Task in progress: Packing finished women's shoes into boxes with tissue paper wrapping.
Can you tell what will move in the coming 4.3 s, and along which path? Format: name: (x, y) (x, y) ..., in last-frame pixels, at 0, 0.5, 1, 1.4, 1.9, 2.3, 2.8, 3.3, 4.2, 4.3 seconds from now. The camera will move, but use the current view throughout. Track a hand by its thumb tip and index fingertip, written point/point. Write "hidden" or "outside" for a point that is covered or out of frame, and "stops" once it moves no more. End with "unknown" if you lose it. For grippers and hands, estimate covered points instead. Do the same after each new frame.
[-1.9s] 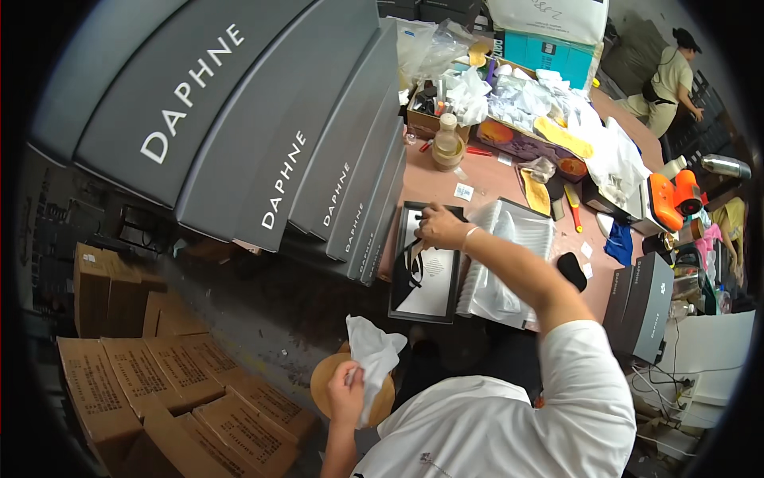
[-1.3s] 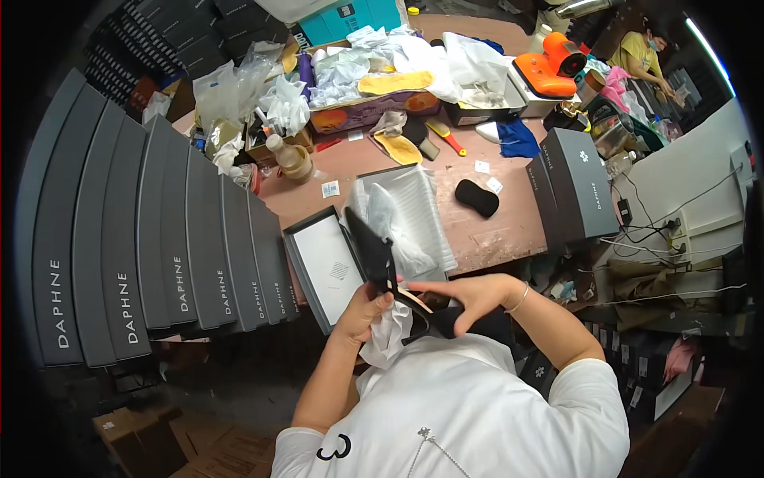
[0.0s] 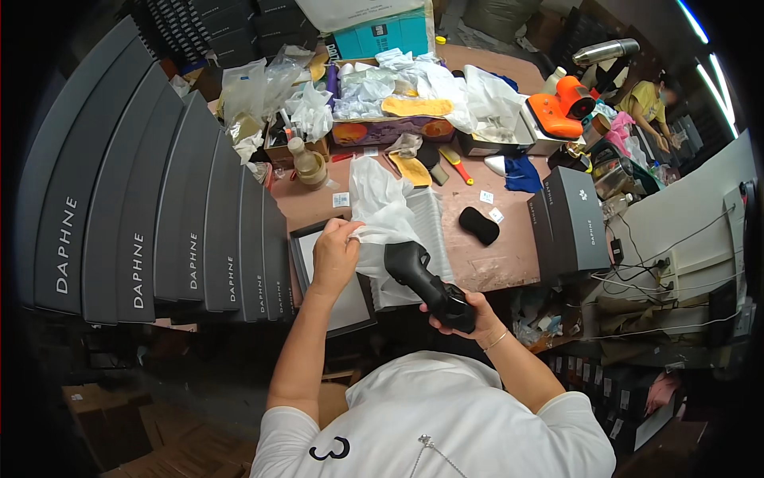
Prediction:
black pointed high-heeled shoe: (427, 284) (447, 296) (477, 274) (535, 239) (525, 220) (525, 220) (525, 220) (540, 206) (396, 243) (393, 241)
white translucent shoe bag: (380, 215) (405, 231) (476, 274) (533, 236) (521, 223) (521, 223) (521, 223) (535, 209) (399, 234) (395, 232)
white ribbed wrapping sheet: (427, 233) (427, 233) (427, 233) (427, 233) (427, 233) (394, 263) (422, 246) (434, 239) (405, 191) (405, 191)
left hand: (359, 239)/(363, 223) (415, 278)/(424, 259) (467, 348)/(496, 337) (407, 327)/(406, 333) (373, 302)/(379, 315) (414, 317)/(412, 306) (408, 277)/(400, 267) (418, 263)/(414, 253) (375, 245)/(383, 242) (374, 248)/(380, 244)
right hand: (469, 296)/(426, 285) (476, 303)/(434, 287) (457, 282)/(459, 258) (528, 238)/(528, 232) (393, 276)/(397, 253) (400, 285)/(400, 269) (525, 240)/(531, 200) (557, 198)/(555, 191) (395, 275)/(392, 252) (388, 274)/(387, 252)

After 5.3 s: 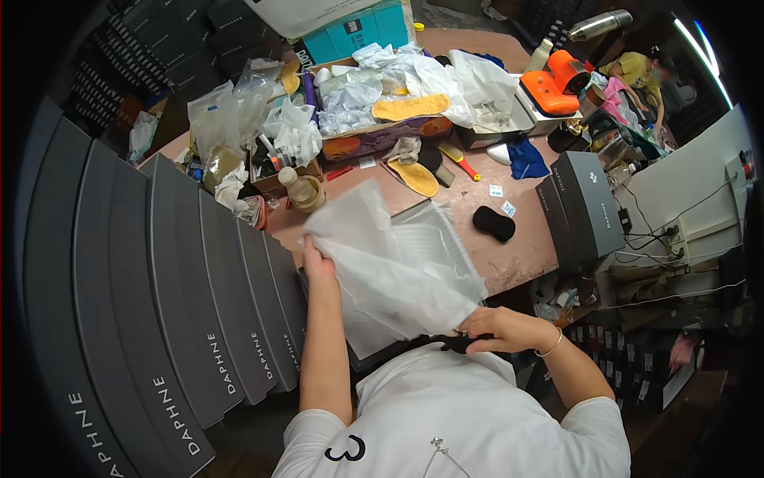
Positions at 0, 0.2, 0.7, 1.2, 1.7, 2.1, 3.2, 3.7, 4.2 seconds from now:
black pointed high-heeled shoe: (424, 308) (461, 289) (388, 279) (404, 273) (439, 268) (447, 257) (427, 293) (442, 278) (417, 279)
white translucent shoe bag: (388, 269) (333, 251) (334, 242) (334, 242) (334, 242) (313, 264) (345, 278) (453, 290) (429, 279)
left hand: (302, 229)/(314, 226) (266, 224)/(268, 228) (391, 273)/(411, 277) (406, 281)/(414, 278) (418, 275)/(419, 263) (355, 281)/(340, 266) (375, 274)/(376, 262) (471, 353)/(489, 344) (381, 307)/(373, 289)
right hand: (474, 354)/(472, 341) (500, 344)/(507, 332) (447, 349)/(451, 310) (448, 334)/(435, 309) (499, 282)/(474, 282) (504, 275)/(470, 277) (483, 283)/(454, 289) (442, 304)/(432, 289) (404, 329)/(385, 312)

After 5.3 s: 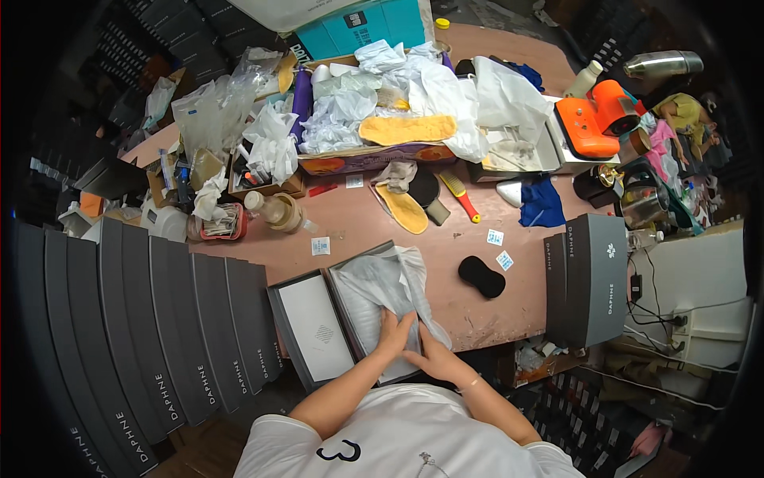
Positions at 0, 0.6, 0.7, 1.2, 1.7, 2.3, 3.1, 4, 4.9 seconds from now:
white translucent shoe bag: (380, 287) (363, 292) (352, 285) hidden hidden hidden hidden hidden hidden
grey shoebox base: (380, 311) (380, 311) (380, 311) (380, 311) (380, 311) (362, 331) (471, 343) (605, 305) (616, 274)
grey DAPHNE shoebox lid: (315, 330) (315, 330) (315, 330) (304, 334) (294, 373) (362, 330) (484, 363) (627, 304) (640, 275)
white ribbed wrapping sheet: (415, 299) (391, 320) (372, 335) (369, 327) (379, 345) hidden hidden hidden hidden
left hand: (412, 315)/(393, 300) (402, 318)/(386, 299) (405, 327)/(401, 310) (342, 353)/(337, 342) (282, 394)/(293, 377) (325, 343)/(331, 336) (416, 370)/(426, 334) (570, 310)/(550, 295) (463, 326)/(460, 313)
right hand: (406, 352)/(416, 322) (413, 362)/(412, 353) (415, 377)/(408, 372) (366, 352)/(365, 310) (390, 360)/(399, 318) (376, 324)/(389, 310) (504, 361)/(517, 316) (647, 305)/(630, 296) (499, 334)/(494, 326)

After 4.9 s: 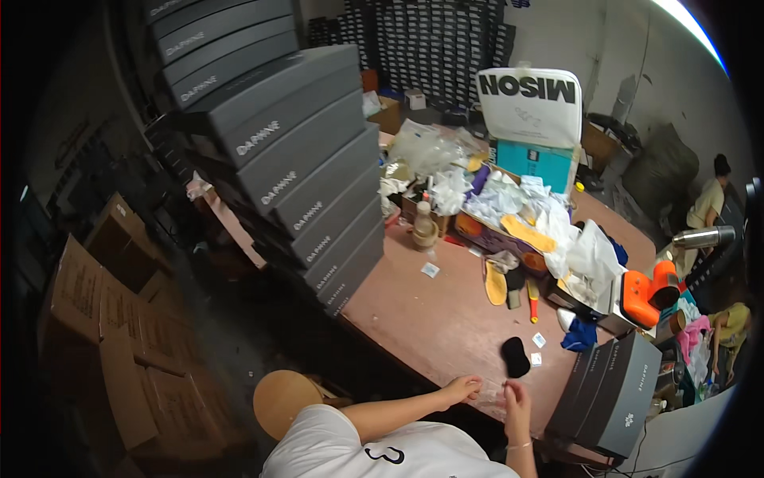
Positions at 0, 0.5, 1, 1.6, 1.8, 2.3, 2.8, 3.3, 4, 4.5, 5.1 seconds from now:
grey shoebox base: (284, 119) (290, 134) (417, 319) (438, 350) (441, 350) (456, 330) stops
grey DAPHNE shoebox lid: (277, 86) (301, 89) (420, 305) (442, 344) (444, 343) (402, 295) (396, 280) stops
white ribbed wrapping sheet: hidden hidden hidden hidden hidden (457, 334) (427, 312) (412, 296) (412, 296) (412, 296) (423, 307)
shoe in white bag: hidden hidden hidden hidden hidden hidden (454, 282) (454, 282) (440, 314) (497, 337) (515, 362)
white paper tag: hidden hidden hidden hidden hidden (481, 314) (481, 314) (449, 319) (414, 327) (421, 332) hidden
black oval sponge: (514, 356) (514, 356) (514, 356) (540, 329) (549, 324) stops
left hand: (480, 381)/(481, 378) (398, 360)/(403, 357) (346, 285)/(389, 291) (409, 349)/(409, 350) (420, 345)/(418, 343) (387, 299)/(384, 275) (466, 382)/(477, 370) (435, 313)/(445, 319) (418, 318)/(427, 315) (428, 323)/(434, 323) (453, 339)/(448, 331)
right hand: (507, 388)/(506, 383) (241, 154)/(228, 146) (434, 407)/(419, 398) (514, 349)/(521, 351) (451, 364)/(451, 377) (409, 353)/(435, 332) (378, 332)/(383, 310) (445, 338)/(454, 316) (440, 349)/(435, 343) (489, 365)/(490, 354) (467, 355)/(471, 352)

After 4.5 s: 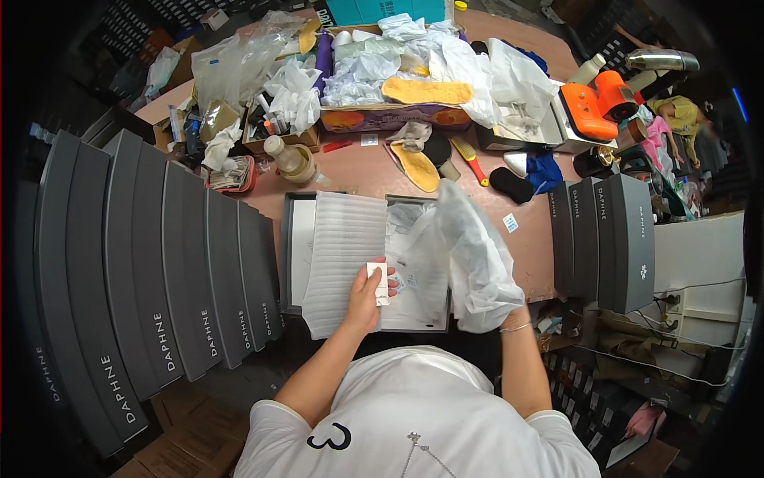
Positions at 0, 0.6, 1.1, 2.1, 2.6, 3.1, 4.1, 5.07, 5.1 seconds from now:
grey shoebox base: (415, 263) (415, 263) (415, 263) (407, 256) (403, 249) stops
white ribbed wrapping sheet: (344, 261) (361, 260) (360, 267) (379, 259) (407, 250) stops
shoe in white bag: (477, 261) (500, 257) stops
black pointed high-heeled shoe: (418, 245) (418, 245) (418, 245) (418, 245) (396, 242) (380, 259) (398, 317) (373, 309) (374, 309)
white translucent shoe bag: (418, 249) (418, 249) (418, 249) (418, 249) (399, 255) (391, 259) (310, 240) stops
white paper tag: (378, 282) hidden hidden (399, 261) stops
left hand: (379, 269)/(384, 260) (414, 257)/(401, 245) (400, 295)/(388, 268) (384, 268)/(372, 246) (365, 262)/(382, 252) (383, 269)/(384, 244) (389, 280)/(406, 309) (340, 283)/(374, 278) (340, 283)/(373, 276)
right hand: (478, 281)/(470, 263) (445, 276)/(445, 269) (470, 273)/(466, 269) (442, 248)/(432, 249) (410, 228)/(409, 197) (402, 295)/(403, 272) (434, 313)/(423, 268) (372, 301)/(367, 255) (370, 298)/(365, 254)

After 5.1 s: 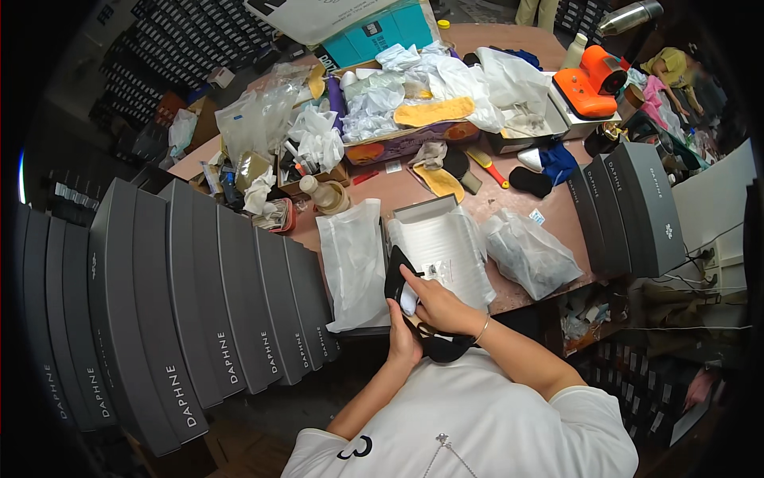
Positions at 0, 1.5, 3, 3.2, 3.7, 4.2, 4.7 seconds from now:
black pointed high-heeled shoe: (418, 311) (412, 314) (415, 321) (422, 323) (406, 320) (416, 335) (368, 359)
crumpled white tissue wad: (408, 299) (339, 310) (339, 310) (339, 310) (339, 310) (339, 310) (349, 297)
white toe insert: hidden hidden (415, 300) (412, 301) (398, 305) (399, 320) (352, 347)
left hand: (385, 297)/(415, 288) (377, 301)/(408, 289) (370, 309)/(406, 297) (402, 316)/(413, 306) (396, 319)/(412, 316) (396, 325)/(417, 326) (347, 365)/(374, 357)
right hand: (415, 307)/(404, 266) (378, 293)/(378, 287) (433, 318)/(428, 309) (414, 321)/(410, 312) (443, 260)/(438, 249) (400, 299)/(374, 270) (354, 309)/(350, 288)

